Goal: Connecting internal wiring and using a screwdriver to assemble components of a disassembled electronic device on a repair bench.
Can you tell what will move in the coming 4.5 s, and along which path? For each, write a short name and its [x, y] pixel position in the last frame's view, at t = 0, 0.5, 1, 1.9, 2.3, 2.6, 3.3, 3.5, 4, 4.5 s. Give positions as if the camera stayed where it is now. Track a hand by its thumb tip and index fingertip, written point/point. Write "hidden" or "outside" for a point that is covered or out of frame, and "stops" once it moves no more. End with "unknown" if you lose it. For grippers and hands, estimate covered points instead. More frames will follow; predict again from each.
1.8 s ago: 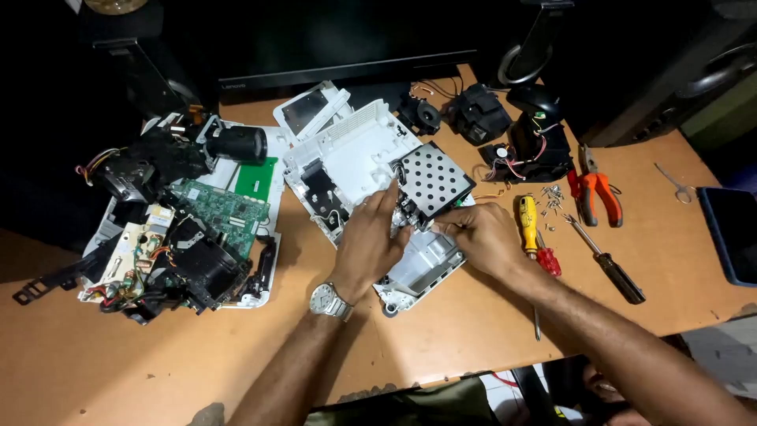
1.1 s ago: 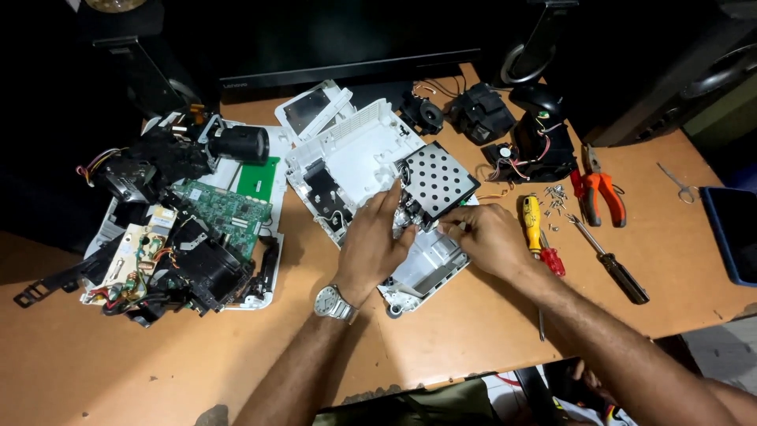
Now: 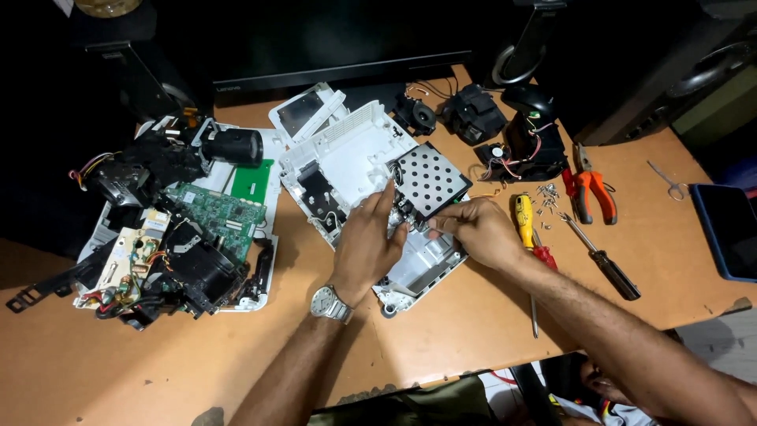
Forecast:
left hand: [403, 225]/[391, 184] [402, 225]/[390, 185] [401, 226]/[390, 186] [402, 224]/[389, 183] [402, 222]/[390, 183] [401, 221]/[390, 185] [400, 222]/[390, 184] [400, 221]/[390, 184] [395, 217]/[395, 181] [384, 206]/[399, 171]
right hand: [436, 223]/[429, 229] [435, 224]/[427, 222] [436, 225]/[428, 222] [435, 235]/[433, 232] [436, 222]/[431, 235] [437, 225]/[430, 227] [442, 225]/[433, 228] [443, 233]/[435, 232] [426, 233]/[428, 231] [424, 235]/[417, 237]

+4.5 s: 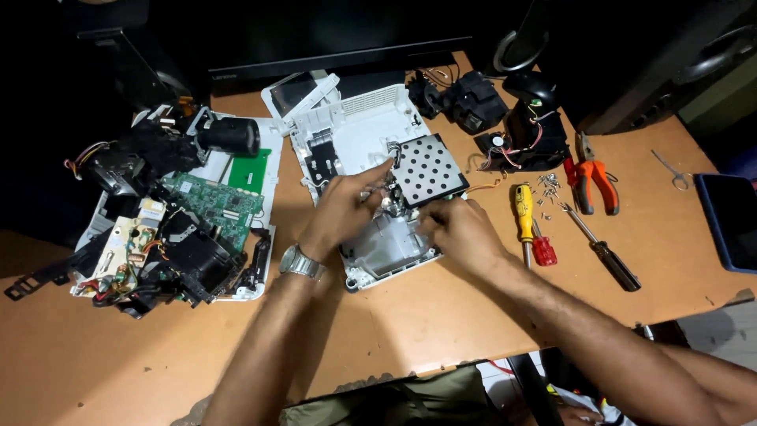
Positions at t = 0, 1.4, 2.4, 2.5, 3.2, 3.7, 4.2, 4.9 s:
left hand: [380, 195]/[396, 159] [409, 247]/[406, 247] [407, 246]/[408, 239] [407, 243]/[408, 238] [407, 240]/[400, 252] [408, 246]/[397, 255] [409, 246]/[398, 253] [408, 239]/[403, 248]
right hand: [421, 224]/[415, 226] [431, 221]/[434, 214] stops

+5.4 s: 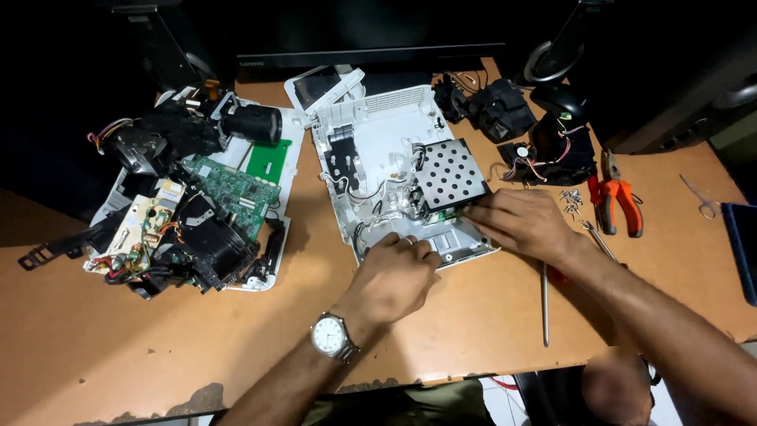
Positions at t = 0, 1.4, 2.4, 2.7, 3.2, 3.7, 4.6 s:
right hand: [471, 223]/[467, 216] [433, 218]/[438, 216] stops

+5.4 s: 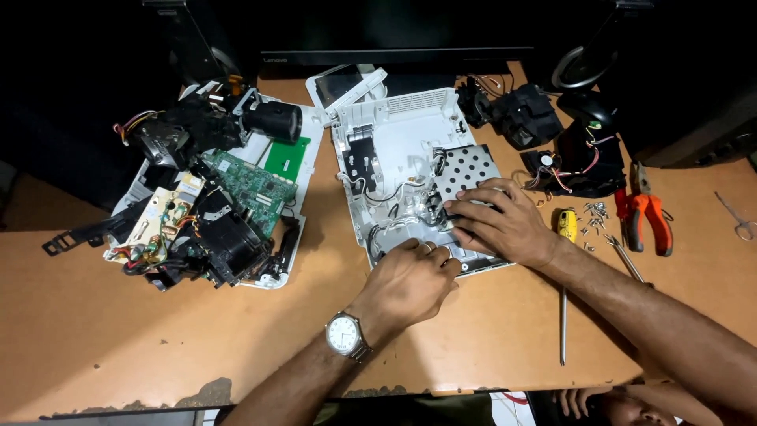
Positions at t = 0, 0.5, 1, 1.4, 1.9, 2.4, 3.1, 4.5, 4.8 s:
left hand: [456, 279]/[445, 275] [457, 282]/[444, 276] [457, 282]/[443, 277] [458, 280]/[443, 277] [458, 277]/[442, 278] [460, 287]/[444, 278] [426, 238]/[425, 250] outside/[501, 415] [342, 252]/[376, 247]
right hand: [451, 225]/[458, 223] [451, 222]/[454, 221] [452, 225]/[457, 224] [451, 226]/[457, 224] [456, 230]/[455, 228] [485, 224]/[477, 217] [505, 251]/[517, 237] [509, 259]/[544, 240] [477, 265]/[483, 276]

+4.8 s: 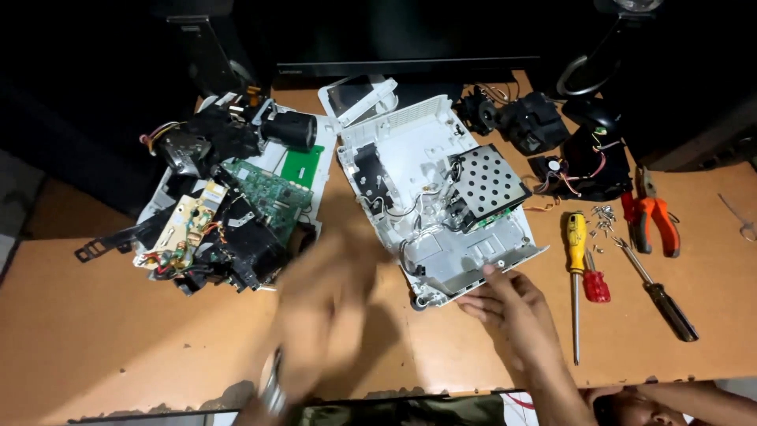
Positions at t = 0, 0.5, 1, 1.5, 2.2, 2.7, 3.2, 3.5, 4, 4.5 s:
white projector base casing with perforated metal shield: [433, 201] [443, 209] [457, 215] [451, 218] [439, 224] stops
left hand: [367, 254]/[399, 249] [345, 207]/[349, 191] [347, 200]/[327, 175] [341, 201]/[341, 244] [350, 220]/[333, 231] [395, 239]/[397, 225] [423, 243]/[431, 240] [423, 238]/[431, 235] [445, 236]/[434, 232] [445, 231]/[436, 234]
right hand: [488, 266]/[494, 277] [513, 273]/[507, 272] [552, 268]/[536, 244] [557, 238]/[537, 232] [524, 207]/[525, 218] [517, 240]/[510, 224] [484, 251]/[478, 249] [487, 230]/[482, 225] [481, 218]/[477, 213] [485, 233]/[479, 216]

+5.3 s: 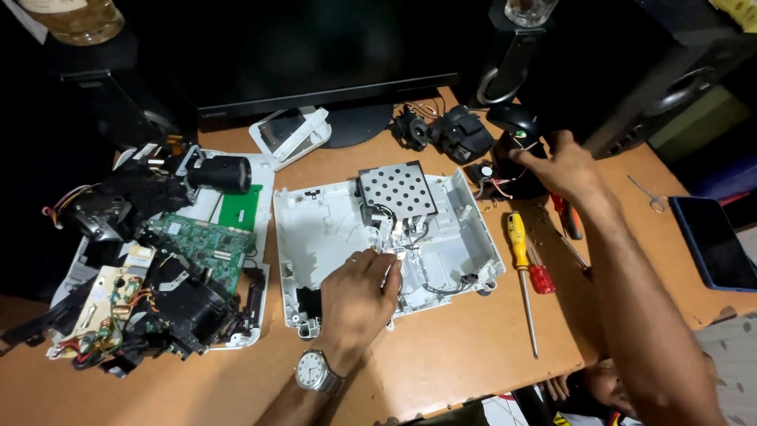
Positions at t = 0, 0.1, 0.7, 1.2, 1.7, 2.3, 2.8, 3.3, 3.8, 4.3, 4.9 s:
black plastic housing with pink and yellow wires: [522, 167] [520, 166] [553, 160] [465, 246] [445, 266] [450, 271] [454, 274] stops
left hand: [395, 263]/[393, 262] [394, 263]/[393, 263] [432, 287]/[425, 266] [437, 287]/[427, 273] [388, 261]/[393, 293] [398, 270]/[412, 236] [411, 286]/[421, 249] [414, 285]/[423, 263] [410, 278]/[399, 291] [411, 280]/[406, 278] [408, 277]/[415, 256]
right hand: [515, 152]/[551, 143] [506, 155]/[547, 140] [539, 159]/[605, 123] [462, 269]/[514, 225] [443, 294]/[501, 244] [455, 295]/[502, 253] [463, 303]/[503, 255] [501, 300]/[496, 247] [516, 224]/[480, 231] [448, 243]/[434, 237] [433, 245]/[429, 235]

